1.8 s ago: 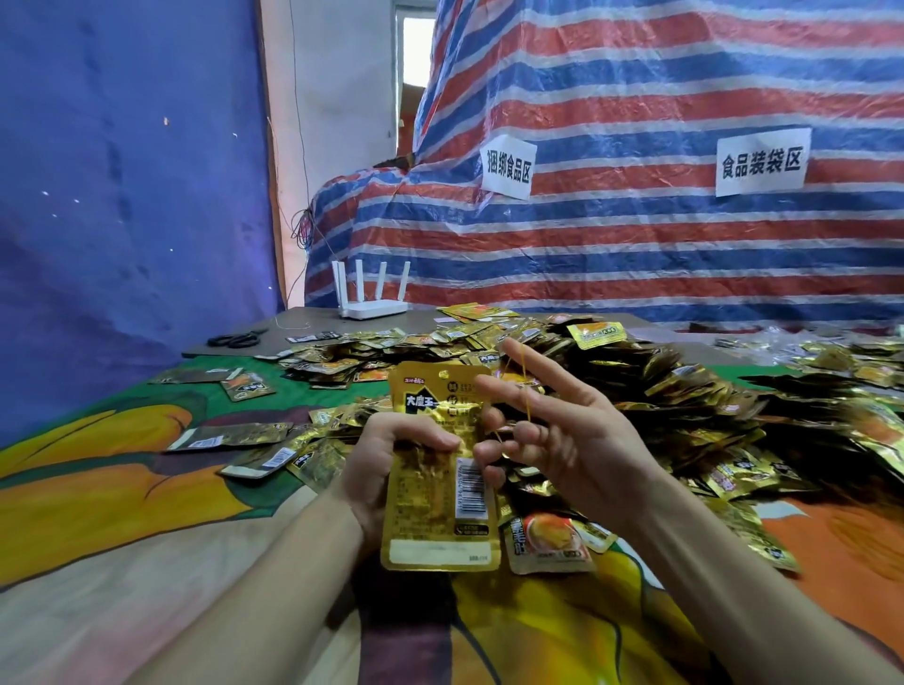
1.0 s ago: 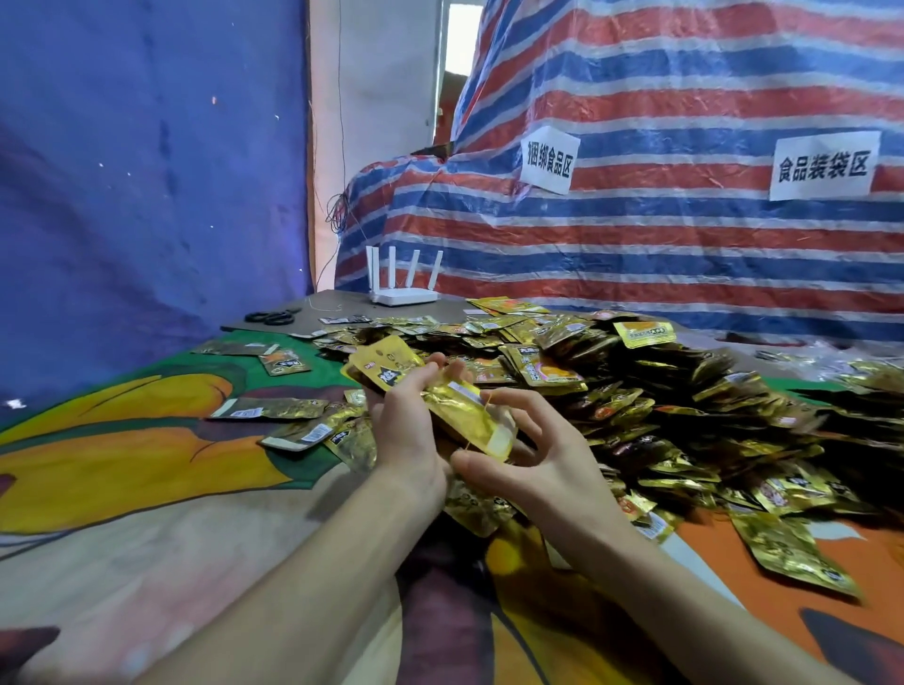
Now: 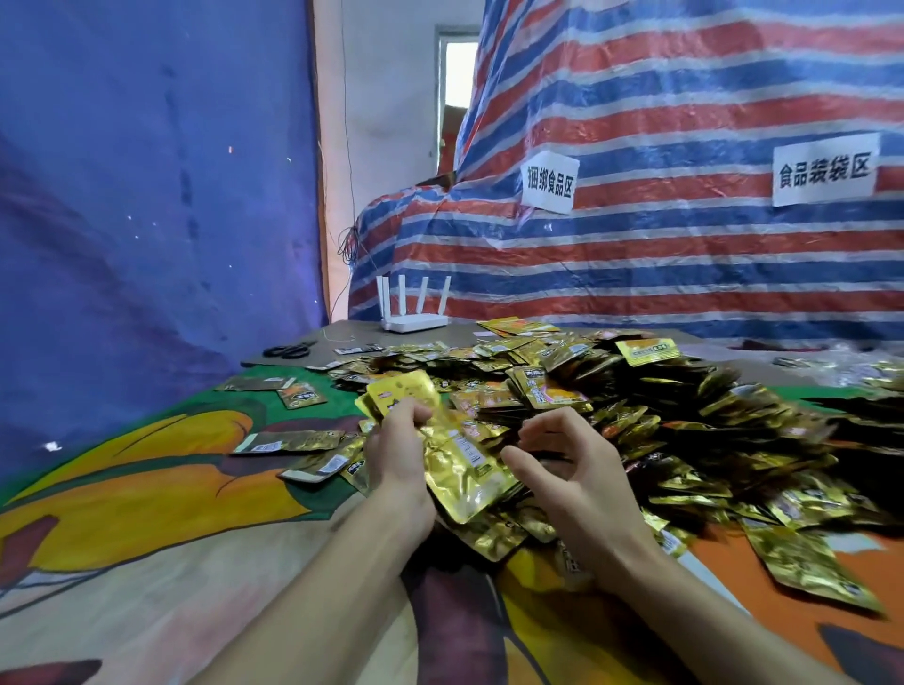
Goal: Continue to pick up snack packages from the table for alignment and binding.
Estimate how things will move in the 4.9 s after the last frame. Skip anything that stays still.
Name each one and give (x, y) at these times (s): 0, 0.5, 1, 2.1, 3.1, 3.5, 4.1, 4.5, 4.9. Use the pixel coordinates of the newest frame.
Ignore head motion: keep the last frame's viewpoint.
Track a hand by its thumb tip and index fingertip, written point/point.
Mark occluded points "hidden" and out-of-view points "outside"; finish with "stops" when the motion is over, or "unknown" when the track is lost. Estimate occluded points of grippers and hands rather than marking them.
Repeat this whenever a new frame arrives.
stack of large gold snack packets: (441, 449) (315, 484) (330, 464) stops
stack of gold and purple snack packets: hidden hidden hidden (486, 352) (451, 345) (450, 410) (451, 421) (466, 423) (464, 443)
stack of gold and orange snack packets: hidden hidden hidden (479, 348) (456, 257) (464, 315) (400, 355) (398, 383) (347, 382)
left hand: (437, 415)/(434, 421) (373, 440)/(313, 429) (444, 391)/(432, 357) (460, 357)/(481, 346) (425, 280)/(422, 260) (434, 362)/(432, 366) (440, 387)/(459, 387) (436, 398)/(444, 398) (365, 360)/(368, 370)
right hand: (502, 451)/(517, 437) (508, 442)/(516, 432) (506, 296)/(504, 280) (503, 369)/(483, 346) (443, 325)/(456, 290) (441, 383)/(458, 348) (455, 391)/(461, 374) (471, 386)/(485, 370) (470, 400)/(480, 381)

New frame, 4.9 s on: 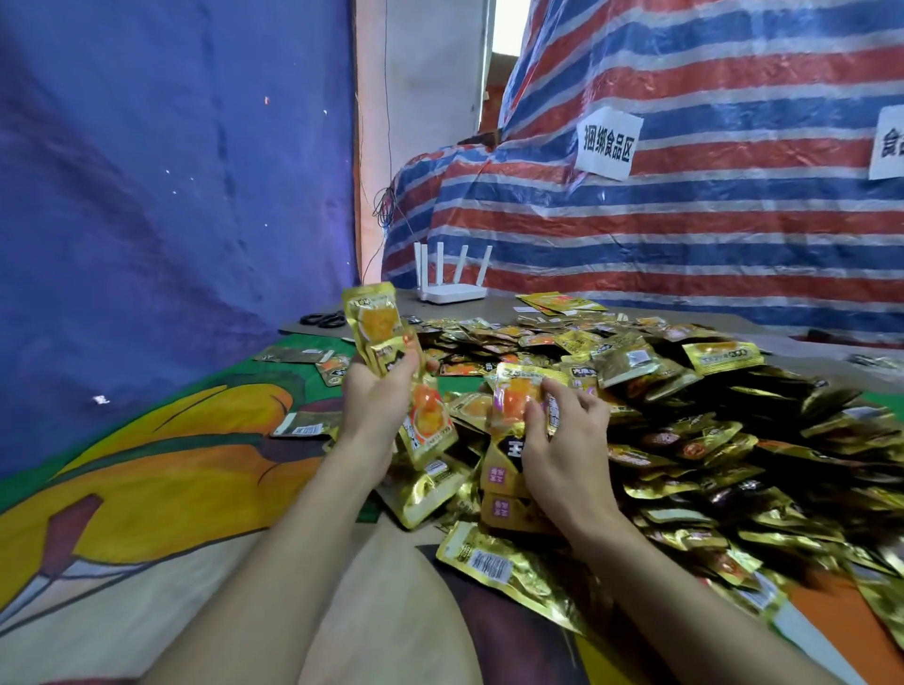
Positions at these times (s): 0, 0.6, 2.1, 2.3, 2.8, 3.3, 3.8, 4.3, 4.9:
stack of gold and purple snack packets: (520, 445) (523, 438) hidden hidden (465, 464) stops
stack of gold and orange snack packets: (395, 370) (438, 421) (480, 388) (492, 388) (663, 474) (662, 535) (608, 510) (566, 463) (530, 434)
thin yellow rubber band: hidden hidden hidden hidden hidden hidden outside (605, 395) (580, 432)
left hand: (416, 347)/(418, 359) (463, 419)/(451, 392) (515, 384)/(481, 319) (527, 394)/(508, 324) (703, 472)/(695, 378) (697, 521)/(693, 446) (659, 505)/(626, 459) (630, 431)/(586, 406) (563, 421)/(543, 370)
right hand: (531, 399)/(540, 376) (470, 559)/(504, 545) (504, 402)/(479, 386) (501, 413)/(484, 386) (736, 493)/(733, 467) outside outside (609, 391)/(597, 392) (569, 442)/(573, 466)

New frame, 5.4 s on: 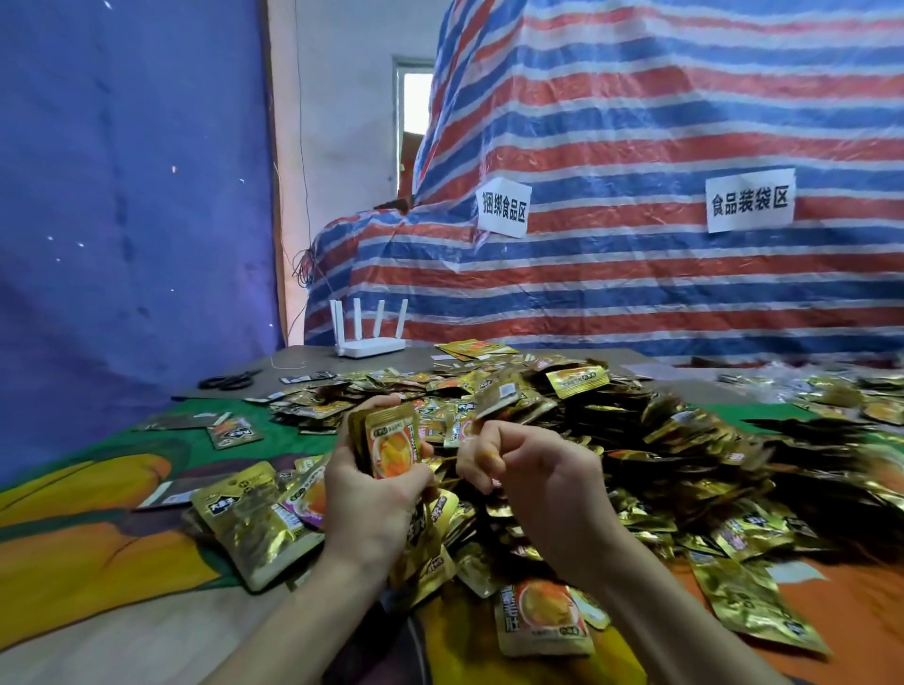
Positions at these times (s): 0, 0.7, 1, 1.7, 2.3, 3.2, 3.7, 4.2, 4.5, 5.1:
stack of gold and orange snack packets: (398, 473) (397, 489) (361, 462) (370, 451) (395, 444) (431, 446) (461, 483) (465, 465) (460, 470) (650, 470)
thin yellow rubber band: (477, 455) (506, 433) (435, 477) (438, 478) (423, 469) (429, 456) hidden hidden hidden hidden
left hand: (433, 473)/(406, 408) (424, 451)/(413, 448) (356, 408)/(370, 423) (342, 398)/(375, 418) (371, 399)/(407, 417) (432, 421)/(447, 449) (459, 459)/(457, 466) (440, 429)/(434, 436) (451, 440)/(432, 420) (488, 475)/(479, 522)
right hand: (507, 464)/(498, 475) (473, 440)/(491, 383) (407, 515)/(413, 432) (432, 480)/(423, 429) (391, 510)/(415, 413) (434, 484)/(422, 420) (458, 459)/(447, 446) (437, 476)/(454, 429) (402, 554)/(424, 440) (637, 526)/(659, 443)

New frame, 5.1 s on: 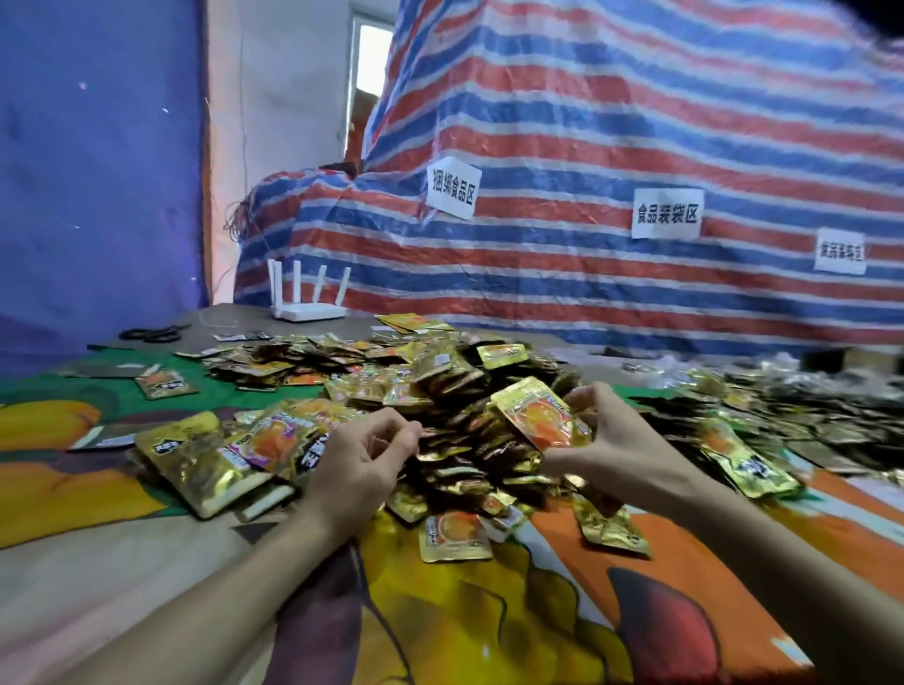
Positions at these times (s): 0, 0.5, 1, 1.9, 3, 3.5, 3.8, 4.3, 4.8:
stack of gold and orange snack packets: (551, 431) (319, 394) (358, 408) stops
stack of narrow gold snack packets: hidden hidden hidden (273, 359) (259, 309) (307, 338) (372, 368) (418, 457) (415, 485)
left hand: (420, 422)/(409, 459) (284, 371)/(289, 397) (276, 370)/(257, 355) (244, 361)/(256, 354) (219, 326)/(206, 312) (281, 309)/(264, 301) (358, 343)/(357, 345) (447, 444)/(419, 409) (443, 501)/(442, 459)
right hand: (530, 463)/(555, 403) (324, 403)/(342, 379) (306, 346)/(310, 328) (302, 374)/(301, 364) (315, 277)/(311, 289) (344, 289)/(330, 292) (413, 325)/(401, 315) (453, 431)/(441, 419) (447, 400)/(424, 421)

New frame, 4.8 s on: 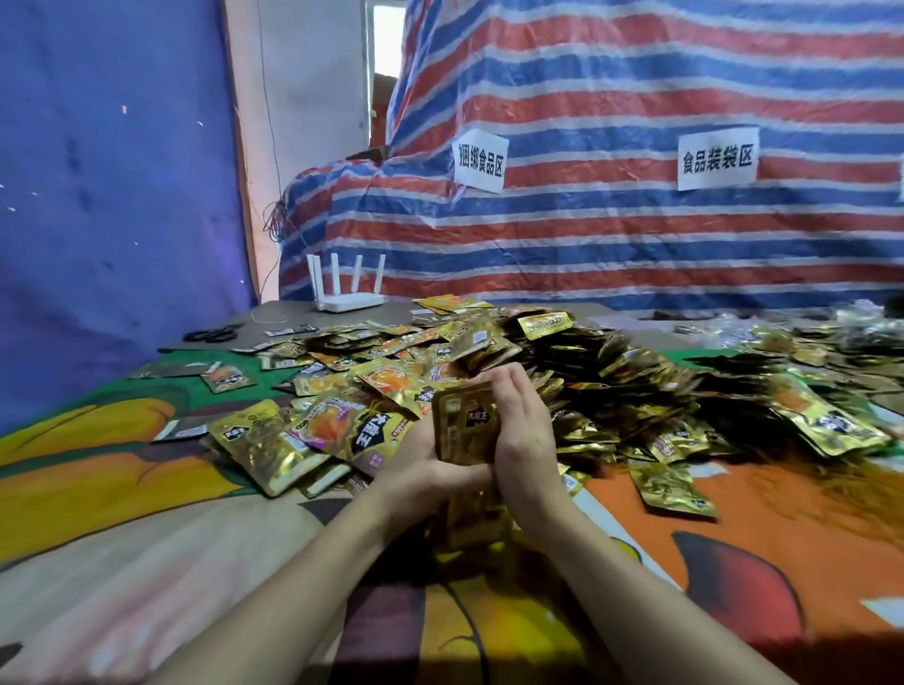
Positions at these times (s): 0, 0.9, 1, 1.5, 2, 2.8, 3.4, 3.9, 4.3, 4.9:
stack of narrow gold snack packets: (469, 459) (518, 462) (521, 463) (519, 462) (519, 461) (520, 459) (495, 447) (492, 454) (476, 443) (487, 450)
thin yellow rubber band: hidden hidden hidden hidden (834, 479) (777, 451) (525, 411) (535, 427) (563, 435) (553, 414)
left hand: (499, 473)/(493, 433) (559, 482)/(539, 444) (554, 483)/(543, 449) (550, 478)/(542, 450) (551, 477)/(545, 450) (550, 475)/(544, 450) (518, 453)/(524, 431) (521, 462)/(525, 438) (505, 445)/(513, 429) (515, 459)/(525, 442)
right hand: (494, 372)/(473, 396) (630, 422)/(632, 413) (708, 438)/(695, 432) (793, 498)/(805, 507) (843, 473)/(829, 472) (777, 444)/(794, 458) (526, 405)/(529, 415) (541, 424)/(544, 428) (580, 427)/(576, 433) (539, 420)/(534, 370)

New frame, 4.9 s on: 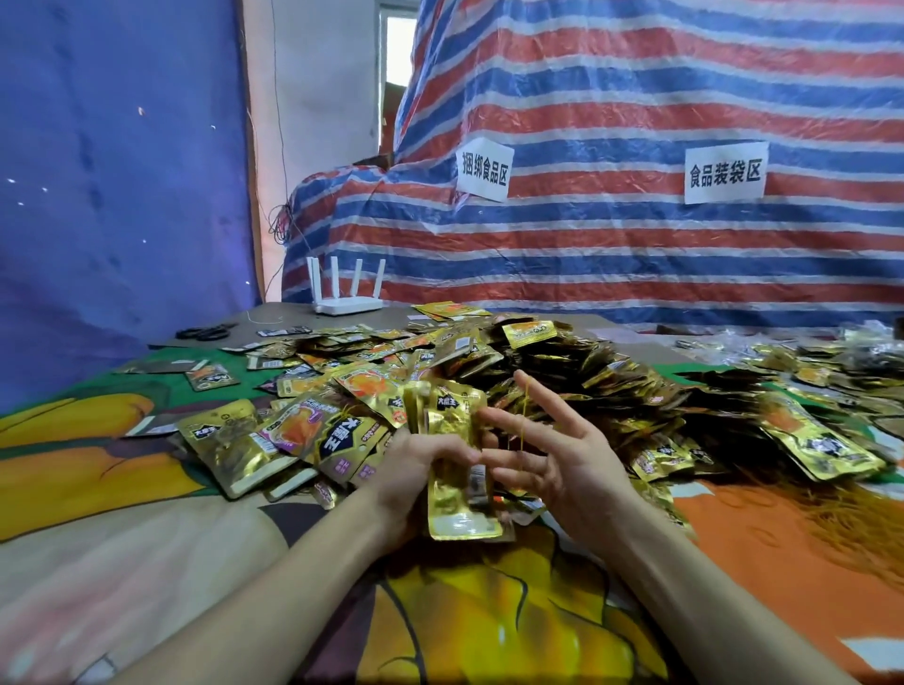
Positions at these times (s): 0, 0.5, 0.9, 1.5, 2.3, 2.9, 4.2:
stack of narrow gold snack packets: (455, 459) (429, 408) (434, 407) (442, 420) (490, 280) (441, 349) hidden
thin yellow rubber band: (523, 424) (454, 435) (441, 412) (444, 417) hidden hidden hidden
left hand: (480, 469)/(495, 452) (446, 400)/(451, 398) (451, 382)/(472, 383) (459, 405)/(478, 394) (417, 354)/(414, 355) (332, 333)/(333, 329) (295, 296)/(310, 297)
right hand: (505, 429)/(507, 377) (424, 483)/(444, 398) (415, 471)/(448, 391) (431, 469)/(454, 402) (480, 271)/(508, 256) (432, 305)/(453, 298) (356, 312)/(353, 312)

